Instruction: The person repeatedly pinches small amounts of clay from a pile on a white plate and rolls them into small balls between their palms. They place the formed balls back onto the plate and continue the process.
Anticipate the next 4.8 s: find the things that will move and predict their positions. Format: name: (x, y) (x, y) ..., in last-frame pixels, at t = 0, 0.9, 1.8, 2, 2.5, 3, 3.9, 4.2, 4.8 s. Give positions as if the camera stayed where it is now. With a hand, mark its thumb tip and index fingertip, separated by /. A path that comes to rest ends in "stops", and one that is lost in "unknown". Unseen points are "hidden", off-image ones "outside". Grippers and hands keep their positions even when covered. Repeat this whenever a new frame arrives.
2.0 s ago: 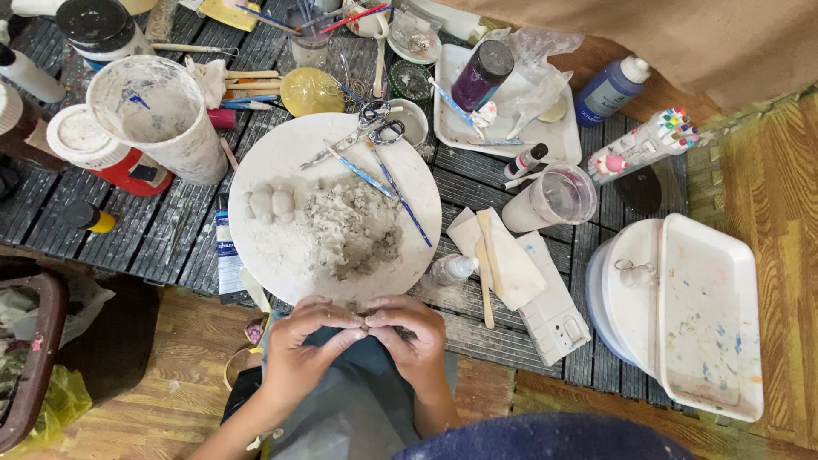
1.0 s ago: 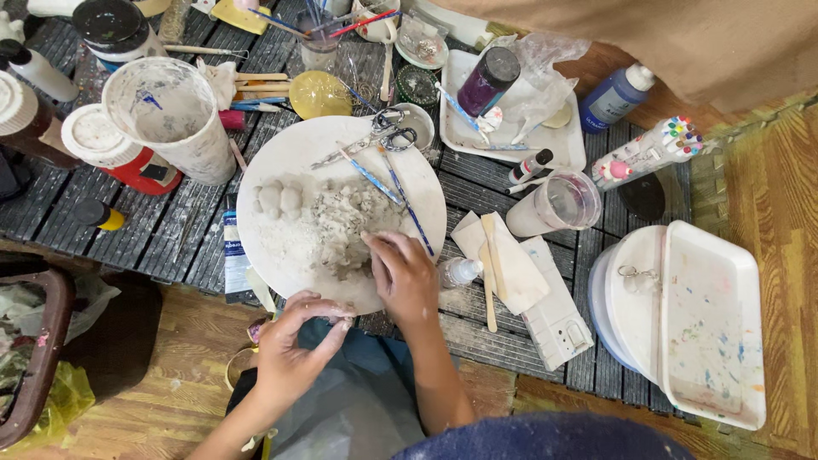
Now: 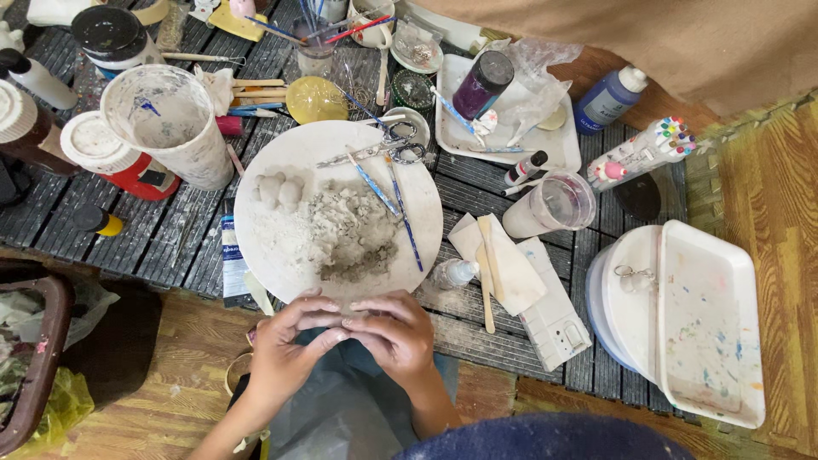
small clear spray bottle: (454, 273) (454, 273) (454, 273) (454, 273) (454, 273) (460, 272) (463, 312) (475, 321) (490, 315)
small piece of grey clay: (345, 322) hidden hidden hidden hidden (470, 316) hidden hidden hidden
left hand: (341, 334)/(331, 307) (291, 304)/(286, 282) (310, 304)/(308, 280) (312, 305)/(310, 282) (314, 310)/(313, 287) (443, 306)/(448, 265) (459, 307)/(472, 290) (487, 326)/(492, 306) (504, 324)/(508, 306)
right hand: (348, 329)/(353, 320) (398, 311)/(401, 298) (392, 313)/(399, 305) (396, 308)/(401, 303) (400, 308)/(408, 302) (481, 306)/(480, 304) (494, 318)/(489, 309) (502, 323)/(498, 310) (497, 319)/(496, 305)

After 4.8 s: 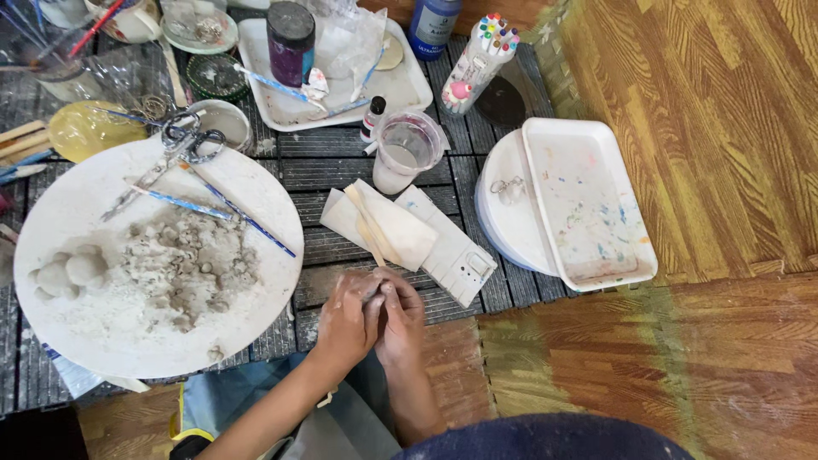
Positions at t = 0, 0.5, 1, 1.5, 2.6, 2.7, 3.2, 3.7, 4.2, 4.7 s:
small clear spray bottle: (368, 293) (350, 293) (335, 298) (333, 309) stops
left hand: (384, 296)/(376, 279) (367, 293)/(356, 278) (349, 310)/(334, 286) (259, 366)/(230, 348) (188, 341)/(154, 322) stops
right hand: (389, 287)/(384, 275) (391, 289)/(388, 291) (394, 304)/(395, 289) (325, 345)/(324, 346) (206, 286)/(205, 279) (205, 288)/(205, 276) (203, 285)/(205, 278) (198, 291)/(209, 268) (202, 301)/(202, 279) (200, 288)/(202, 275)

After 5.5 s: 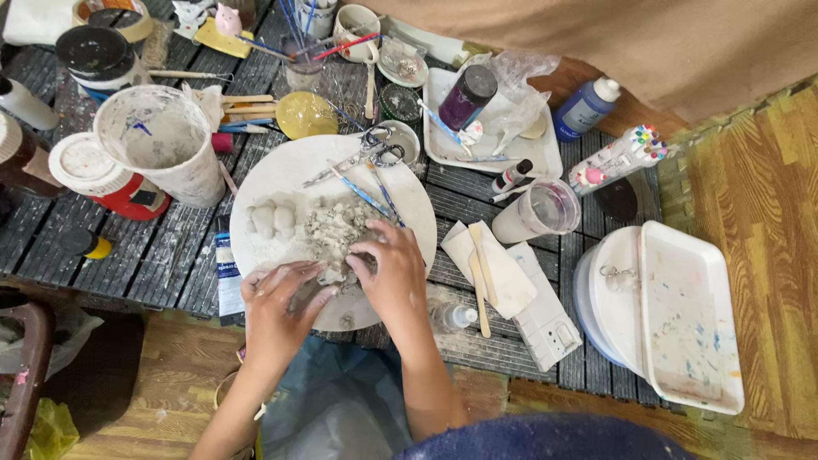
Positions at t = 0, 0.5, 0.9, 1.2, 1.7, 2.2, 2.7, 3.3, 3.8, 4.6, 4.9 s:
small piece of grey clay: hidden hidden hidden (372, 291) (368, 287) (322, 294) (304, 290) (311, 300) (306, 295) (355, 308) (359, 316)
left hand: (332, 294)/(318, 274) (329, 296)/(317, 274) (334, 304)/(321, 275) (360, 317)/(355, 286) (351, 301)/(357, 279) (323, 297)/(310, 289) (302, 293)/(298, 283) (309, 304)/(302, 298) (302, 298)/(300, 288) (347, 316)/(343, 301) (352, 321)/(339, 283)
right hand: (350, 260)/(356, 251) (359, 254)/(362, 246) (384, 277)/(378, 278) (392, 285)/(383, 282) (379, 292)/(370, 284) (352, 262)/(358, 234) (344, 246)/(347, 234) (338, 296)/(342, 263) (335, 281)/(337, 265) (364, 312)/(365, 295) (365, 320)/(359, 304)

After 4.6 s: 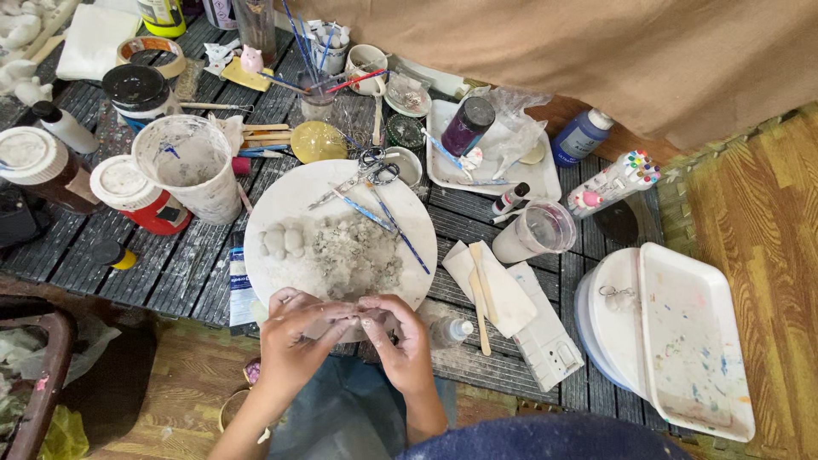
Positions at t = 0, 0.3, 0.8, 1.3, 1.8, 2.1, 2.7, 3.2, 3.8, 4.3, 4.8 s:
small piece of grey clay: (357, 316) (360, 323) hidden hidden hidden (375, 336) (370, 340) (324, 318) (325, 300) stops
left hand: (348, 323)/(346, 308) (353, 328)/(341, 291) (331, 322)/(331, 292) (312, 309)/(313, 286) (346, 332)/(337, 320) (372, 349)/(369, 328) (367, 345)/(368, 332) (330, 319)/(330, 310) (325, 305)/(326, 293) stops
right hand: (366, 321)/(366, 304) (365, 328)/(360, 312) (390, 319)/(386, 325) (387, 325)/(386, 316) (393, 326)/(404, 314) (382, 338)/(387, 328) (373, 338)/(374, 326) (373, 296)/(376, 276) (346, 278)/(343, 268) (354, 279)/(360, 270) (358, 266)/(352, 244)

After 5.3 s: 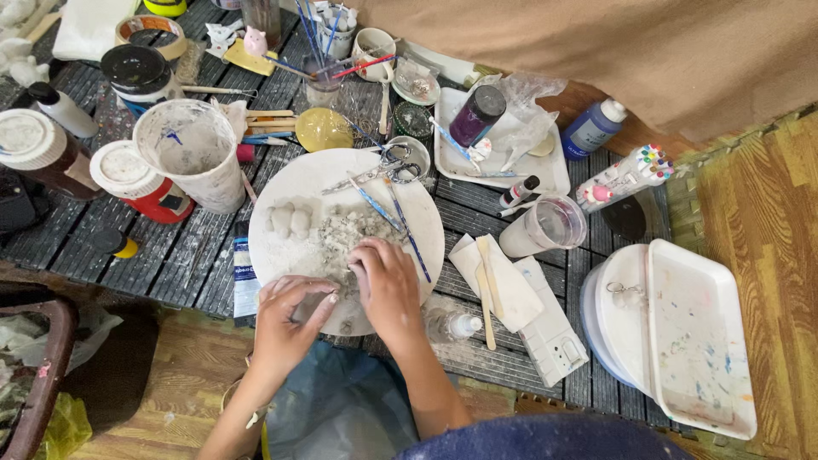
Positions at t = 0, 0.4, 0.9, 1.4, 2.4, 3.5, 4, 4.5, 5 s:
small piece of grey clay: (334, 296) (350, 302) (358, 309) (366, 315) (329, 306) hidden hidden (358, 314) (372, 310)
left hand: (334, 300)/(333, 289) (344, 311)/(341, 294) (351, 313)/(345, 301) (355, 327)/(357, 317) (333, 309)/(323, 301) (317, 304)/(313, 300) (323, 306)/(315, 304) (346, 321)/(346, 314) (364, 328)/(362, 299)
right hand: (350, 264)/(356, 256) (363, 298)/(364, 289) (368, 311)/(366, 302) (373, 315)/(374, 312) (365, 279)/(359, 252) (372, 286)/(369, 259) (380, 300)/(384, 276) (378, 322)/(374, 309) (380, 318)/(376, 309)

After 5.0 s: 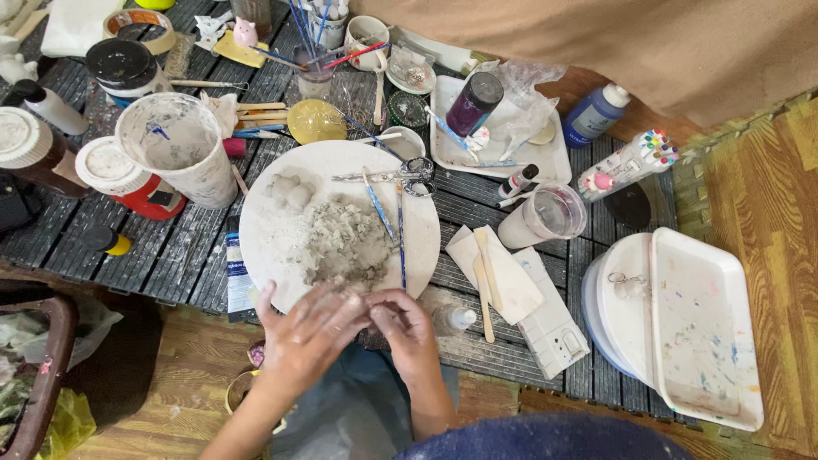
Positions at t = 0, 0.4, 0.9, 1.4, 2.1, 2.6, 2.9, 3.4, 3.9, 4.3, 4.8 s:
small piece of grey clay: (367, 307) (368, 306) (368, 319) (374, 322) (368, 333) (369, 336) (370, 333) stops
left hand: (358, 325)/(355, 296) (308, 308)/(295, 284) (344, 326)/(337, 308) (363, 335)/(364, 318) (367, 341)/(363, 327) (363, 344)/(364, 337) (363, 342)/(363, 330) stops
right hand: (376, 314)/(371, 305) (382, 311)/(375, 297) (371, 324)/(375, 295) (386, 320)/(380, 305) (375, 329)/(380, 326) (374, 336)/(379, 331) (376, 335)/(379, 328) (377, 337)/(378, 327) (369, 336)/(369, 323) (371, 338)/(367, 328) (377, 335)/(373, 319)

